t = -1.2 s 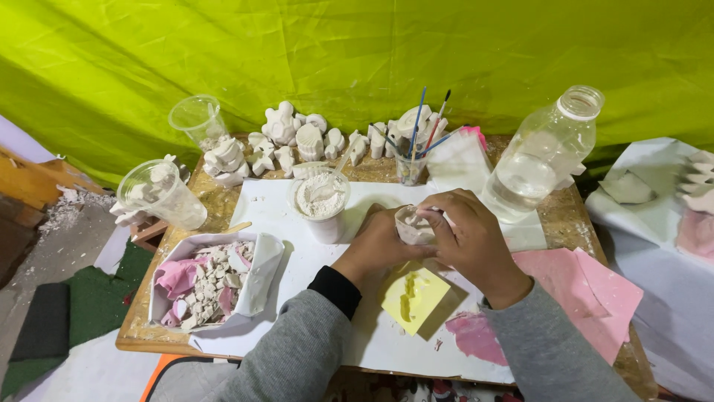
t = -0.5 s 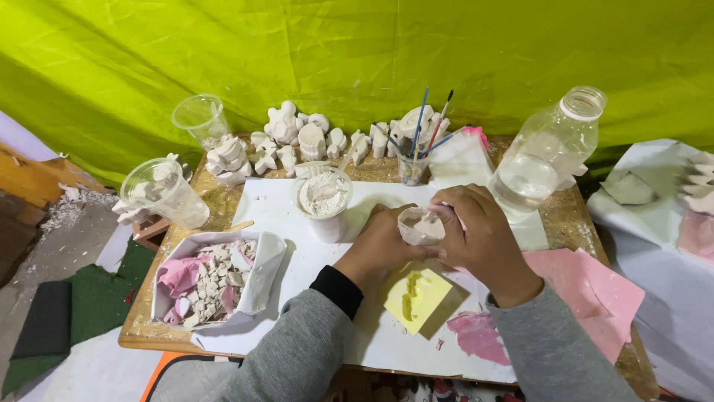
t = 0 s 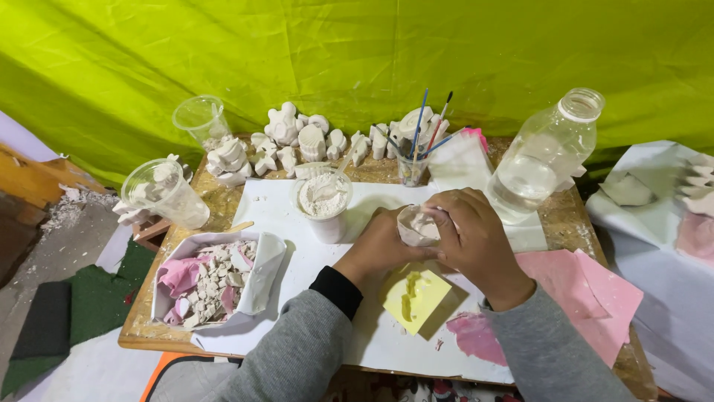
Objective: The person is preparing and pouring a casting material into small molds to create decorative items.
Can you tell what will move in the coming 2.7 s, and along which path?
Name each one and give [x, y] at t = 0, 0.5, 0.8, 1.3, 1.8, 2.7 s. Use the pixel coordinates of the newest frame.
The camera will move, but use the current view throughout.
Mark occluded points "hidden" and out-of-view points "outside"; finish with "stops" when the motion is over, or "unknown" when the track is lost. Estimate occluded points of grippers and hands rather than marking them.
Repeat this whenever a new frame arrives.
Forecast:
thin dark-handled stirring tool: [430, 210] [427, 213] [437, 213] [446, 212] [448, 212] [440, 212]

